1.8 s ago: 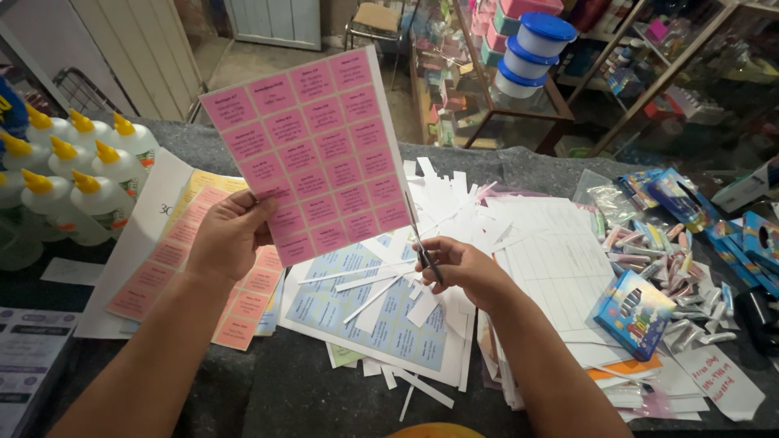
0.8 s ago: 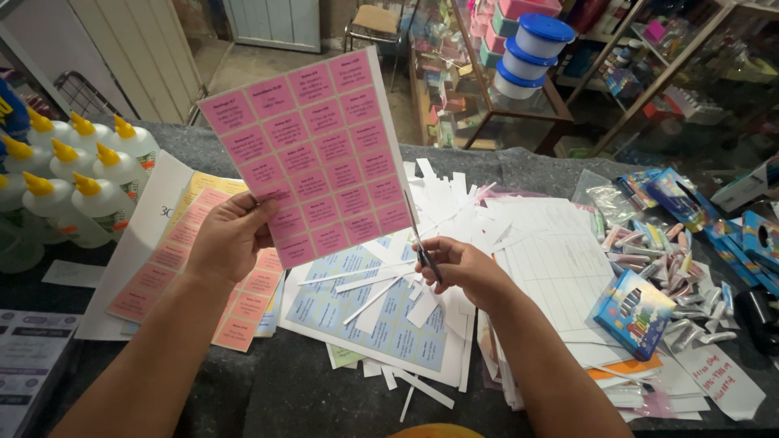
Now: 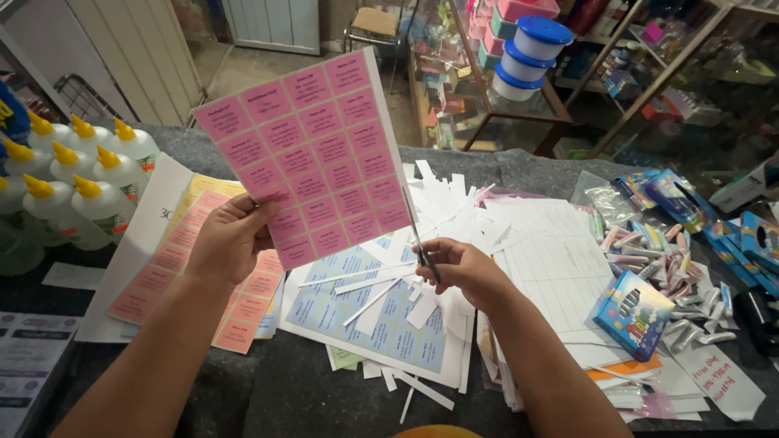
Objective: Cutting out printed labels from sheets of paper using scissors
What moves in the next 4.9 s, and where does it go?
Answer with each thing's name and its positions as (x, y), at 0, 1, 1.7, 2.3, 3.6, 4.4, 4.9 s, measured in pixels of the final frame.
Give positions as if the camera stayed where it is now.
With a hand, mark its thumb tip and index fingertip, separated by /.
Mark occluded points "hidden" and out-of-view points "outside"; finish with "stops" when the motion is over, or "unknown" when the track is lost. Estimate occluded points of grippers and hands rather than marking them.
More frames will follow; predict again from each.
pink label sheet: (312, 157) (311, 156) (331, 180) (331, 178) (356, 201) (367, 221) (367, 221)
black-handled scissors: (421, 247) (423, 246) (428, 247) (428, 246) (439, 233) stops
left hand: (278, 201)/(279, 194) (279, 200)/(280, 196) (293, 211)/(294, 206) (292, 213)/(293, 206) (311, 226)/(314, 220) (320, 236)/(326, 228) (319, 240)/(325, 231)
right hand: (421, 273)/(416, 252) (421, 272)/(420, 249) (420, 268)/(421, 237) (419, 263)/(421, 245) (421, 250)/(423, 232) (427, 254)/(428, 229) (429, 248)/(431, 227)

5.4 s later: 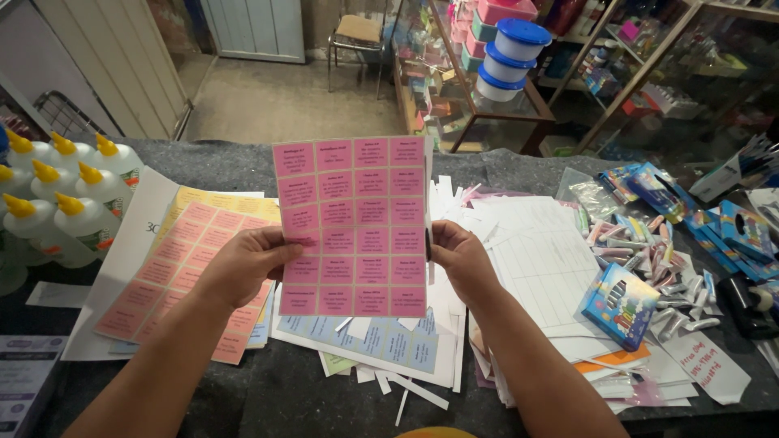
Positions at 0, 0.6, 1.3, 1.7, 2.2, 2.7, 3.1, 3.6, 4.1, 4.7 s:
pink label sheet: (353, 226) (361, 242) (362, 236) (356, 235) (211, 214) (179, 281) (155, 322) stops
black-handled scissors: (428, 234) (434, 227) (441, 219) (459, 223) (475, 225) (472, 223) (477, 214) (476, 215) (493, 196) (503, 192)
blue label sheet: (365, 331) (365, 331) (365, 331) (365, 331) (365, 331) (365, 331) (365, 331) (374, 326) (436, 334) (384, 265)
left hand: (306, 247)/(313, 239) (310, 256)/(317, 249) (308, 252)/(313, 249) (305, 249)/(309, 246) (167, 228)/(173, 225) (114, 259)/(116, 264) (285, 265)/(262, 242) (336, 271)/(302, 246) (335, 223)/(345, 218) (218, 204)/(218, 193)
right hand: (414, 250)/(417, 231) (417, 246)/(420, 224) (427, 236)/(431, 224) (453, 245)/(463, 223) (473, 246)/(501, 220) (476, 247)/(493, 224) (482, 245)/(495, 222) (481, 244)/(489, 223) (482, 223)/(498, 200) (470, 228)/(484, 203)

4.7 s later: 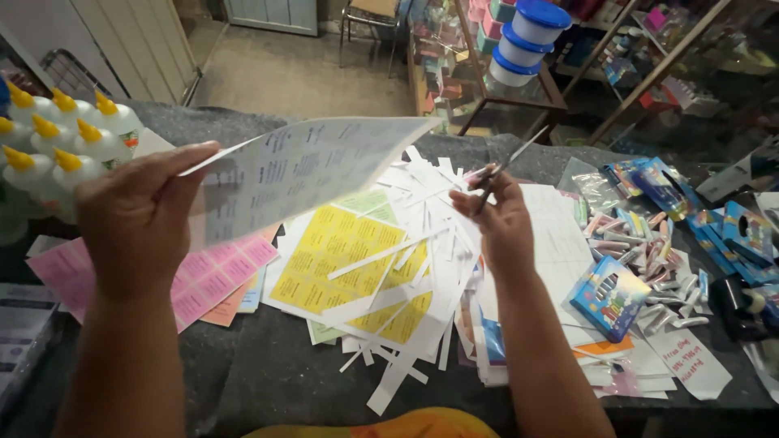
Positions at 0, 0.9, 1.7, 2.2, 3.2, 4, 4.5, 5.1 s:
black-handled scissors: (500, 169) (484, 189) (433, 224) (426, 223) stops
blue label sheet: hidden (340, 188) (269, 101) (297, 113) stops
left hand: (205, 158)/(205, 147) (269, 215)/(270, 203) (239, 163)/(233, 156) (254, 174)/(249, 161) (248, 176)/(248, 156) (246, 176)/(247, 155) stops
right hand: (464, 204)/(480, 180) (465, 204)/(487, 183) (437, 252)/(427, 229) (427, 251)/(417, 230) stops

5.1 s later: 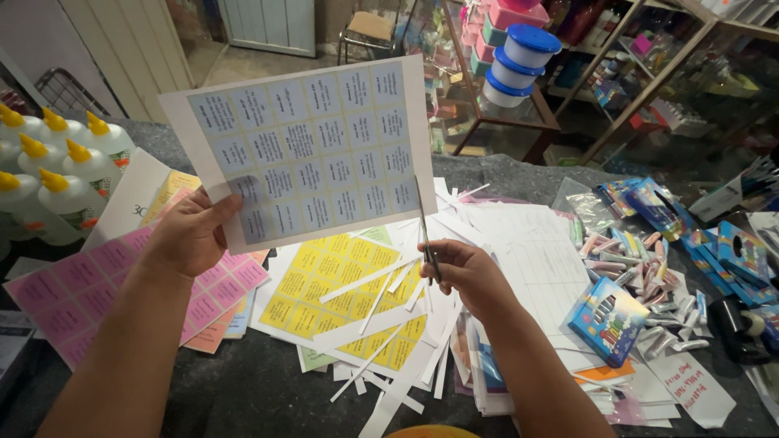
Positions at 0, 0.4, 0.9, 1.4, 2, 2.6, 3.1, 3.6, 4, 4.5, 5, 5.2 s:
black-handled scissors: (427, 241) (428, 242) (427, 242) (434, 243) (434, 243) (435, 242) (446, 224) (446, 224) (446, 224) (453, 217) (458, 210) (456, 211)
blue label sheet: (304, 153) (304, 154) (313, 161) (328, 178) (326, 176) (327, 174) (341, 195) (341, 194) (342, 192) (350, 204) (353, 215) (353, 214)
left hand: (242, 200)/(243, 173) (244, 197)/(245, 174) (248, 203)/(250, 187) (259, 212)/(261, 192) (258, 211)/(260, 189) (259, 211)/(263, 188) (269, 221)/(275, 203) (268, 221)/(279, 200) (270, 220)/(282, 199) (275, 224)/(285, 210) (277, 231)/(290, 214) (279, 230)/(291, 211)
right hand: (423, 270)/(420, 249) (422, 270)/(420, 249) (419, 271)/(417, 247) (418, 266)/(421, 231) (423, 260)/(425, 248) (425, 259)/(428, 245) (426, 262)/(435, 213) (434, 252)/(441, 211) (431, 256)/(438, 219) (431, 254)/(438, 215) (438, 253)/(446, 208) (439, 250)/(446, 210)

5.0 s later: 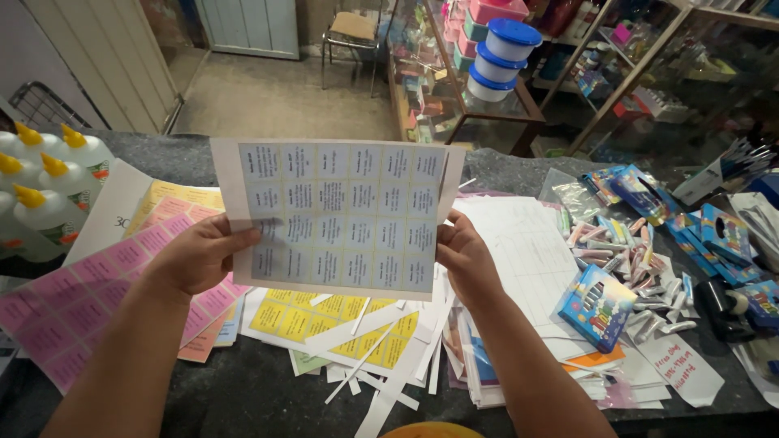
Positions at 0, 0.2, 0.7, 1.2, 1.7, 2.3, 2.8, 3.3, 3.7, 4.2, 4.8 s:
black-handled scissors: (439, 207) (438, 207) (439, 208) (441, 201) (458, 201) (480, 195) (369, 169) (352, 116) (478, 122) (463, 169) (448, 174)
blue label sheet: (336, 217) (336, 216) (337, 215) (338, 218) (339, 219) (341, 229) (336, 245) (347, 214) (369, 135) (327, 156) (344, 216)
left hand: (260, 237)/(273, 219) (261, 235)/(273, 216) (260, 236)/(273, 216) (264, 236)/(279, 220) (265, 235)/(277, 224) (271, 233)/(278, 228) (275, 237)/(282, 241) (253, 218)/(257, 208) (322, 262)/(334, 245) (272, 215)/(281, 214) (289, 231)/(291, 225)
right hand: (422, 251)/(428, 205) (423, 248)/(429, 207) (428, 245)/(432, 213) (425, 242)/(435, 212) (447, 226)/(452, 211) (449, 230)/(481, 198) (375, 195)/(396, 137) (375, 155)/(376, 78) (445, 125)/(479, 106) (438, 178)/(479, 153) (422, 200)/(454, 169)

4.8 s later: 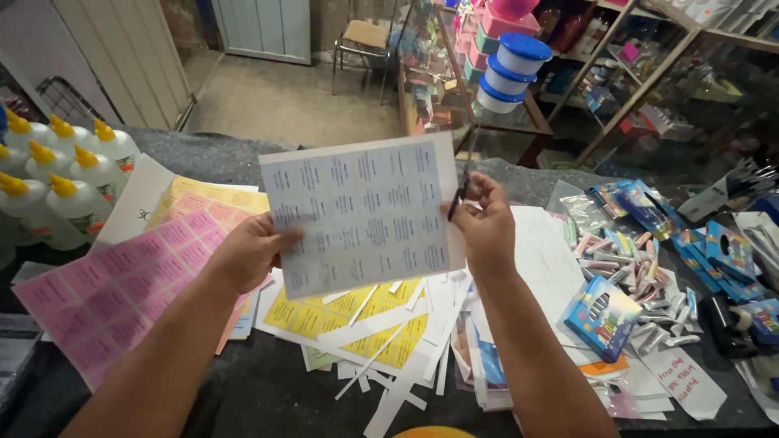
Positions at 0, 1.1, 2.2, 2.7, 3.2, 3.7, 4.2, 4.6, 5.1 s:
black-handled scissors: (465, 180) (431, 250) (430, 248) (430, 248) (432, 249) stops
blue label sheet: (363, 217) (324, 184) (323, 183) (323, 183) (323, 180) (324, 181) (324, 182) (339, 201) (340, 203)
left hand: (309, 230)/(311, 223) (269, 211)/(270, 198) (269, 211)/(266, 197) (271, 210)/(268, 198) (269, 208)/(267, 196) (270, 208)/(268, 197) (271, 210)/(270, 195) (284, 223)/(285, 210) (283, 222)/(286, 210)
right hand: (439, 205)/(471, 175) (435, 277)/(426, 261) (434, 277)/(426, 258) (434, 275)/(426, 259) (433, 276)/(430, 260) (434, 276)/(432, 258) (436, 276)/(435, 259) (434, 274)/(430, 251) (430, 276)/(423, 248)

